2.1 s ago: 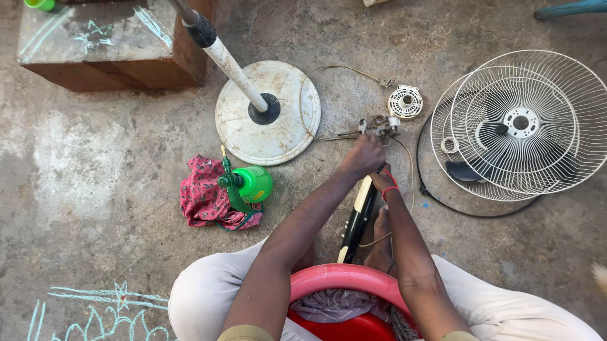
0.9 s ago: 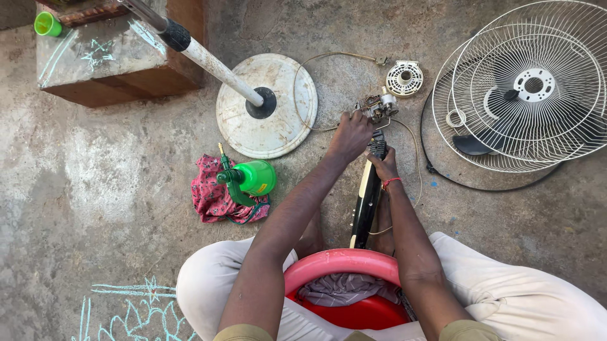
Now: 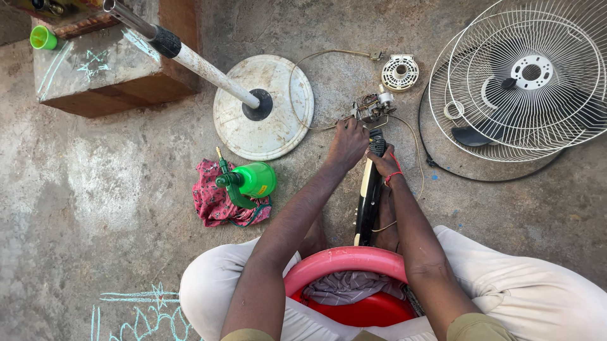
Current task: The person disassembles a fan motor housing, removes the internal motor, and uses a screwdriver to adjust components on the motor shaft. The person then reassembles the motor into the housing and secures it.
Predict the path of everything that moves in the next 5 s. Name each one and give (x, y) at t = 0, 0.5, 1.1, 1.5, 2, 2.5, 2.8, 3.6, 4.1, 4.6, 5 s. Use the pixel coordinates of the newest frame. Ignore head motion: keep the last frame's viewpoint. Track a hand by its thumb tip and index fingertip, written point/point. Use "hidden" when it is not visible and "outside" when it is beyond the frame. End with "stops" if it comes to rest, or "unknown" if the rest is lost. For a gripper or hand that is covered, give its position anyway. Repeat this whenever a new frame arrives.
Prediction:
fan motor with black and cream housing: (373, 169) (375, 169) (374, 166) (374, 170) (373, 170) (373, 169) (371, 168) (375, 166) (365, 154) (388, 162) (383, 171)
yellow and green screwdriver: (370, 141) hidden hidden hidden hidden (368, 143) (363, 142) (345, 135) (327, 126) (318, 130) (325, 148)
left hand: (359, 141)/(357, 130) (361, 141)/(361, 130) (366, 144)/(363, 140) (362, 144)/(363, 140) (363, 144)/(365, 136) (357, 144)/(358, 135) (355, 138)/(350, 137) (335, 140)/(330, 138) (318, 142)/(315, 142) (317, 145)/(316, 145) (321, 160)/(319, 159)
right hand: (365, 151)/(381, 144) (368, 150)/(382, 143) (365, 149)/(383, 142) (366, 151)/(382, 143) (364, 152)/(382, 144) (364, 150)/(380, 144) (363, 150)/(380, 145) (373, 145)/(374, 142) (351, 138)/(363, 136) (355, 150)/(365, 129) (358, 169)/(366, 145)

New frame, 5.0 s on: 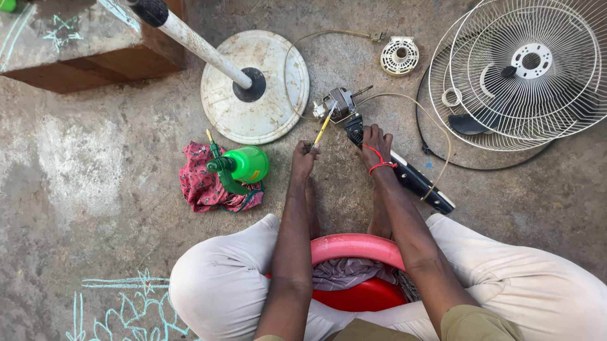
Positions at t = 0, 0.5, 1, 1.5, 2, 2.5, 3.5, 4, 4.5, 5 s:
fan motor with black and cream housing: (381, 154) (377, 155) (379, 153) (339, 127) (340, 122) (335, 136) (353, 143) (350, 152) (348, 152) (346, 157)
yellow and green screwdriver: (322, 131) (323, 139) (323, 142) (289, 135) (303, 118) (300, 151) (329, 143) (340, 128) (352, 125) hidden
left hand: (318, 143)/(315, 142) (322, 150)/(325, 155) (322, 148)/(328, 150) (296, 129)/(297, 121) (329, 124)/(325, 114) (335, 149)/(317, 129) (316, 158)/(319, 144) (326, 131)/(334, 127) (340, 130)/(343, 125) (356, 123)/(356, 119)
right hand: (355, 153)/(364, 128) (351, 154)/(362, 138) (350, 155)/(360, 138) (324, 141)/(337, 121) (328, 145)/(339, 133) (328, 148)/(345, 134) (345, 125)/(362, 118) (348, 129)/(360, 129) (344, 132)/(356, 130) (344, 132)/(349, 131)

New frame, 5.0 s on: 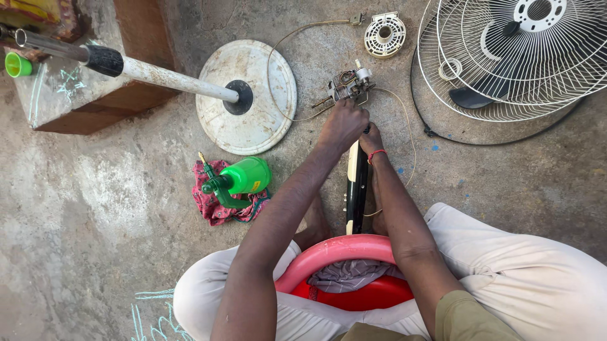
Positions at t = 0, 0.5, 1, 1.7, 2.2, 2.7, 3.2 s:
fan motor with black and cream housing: (358, 150) (356, 154) (357, 158) (354, 162) (349, 153) (350, 152) (341, 151)
yellow and green screwdriver: hidden hidden hidden hidden (330, 124) (327, 111) (292, 122)
left hand: (354, 120)/(353, 115) (366, 128)/(354, 126) (360, 120)/(353, 120) (370, 132)/(358, 132) (322, 130)/(320, 118) (315, 109)/(316, 108) (281, 129)/(281, 120)
right hand: (350, 125)/(358, 122) (348, 127)/(357, 121) (351, 128)/(364, 124) (348, 131)/(355, 130) (348, 134)/(354, 128) (347, 132)/(343, 136) (325, 135)/(333, 140)

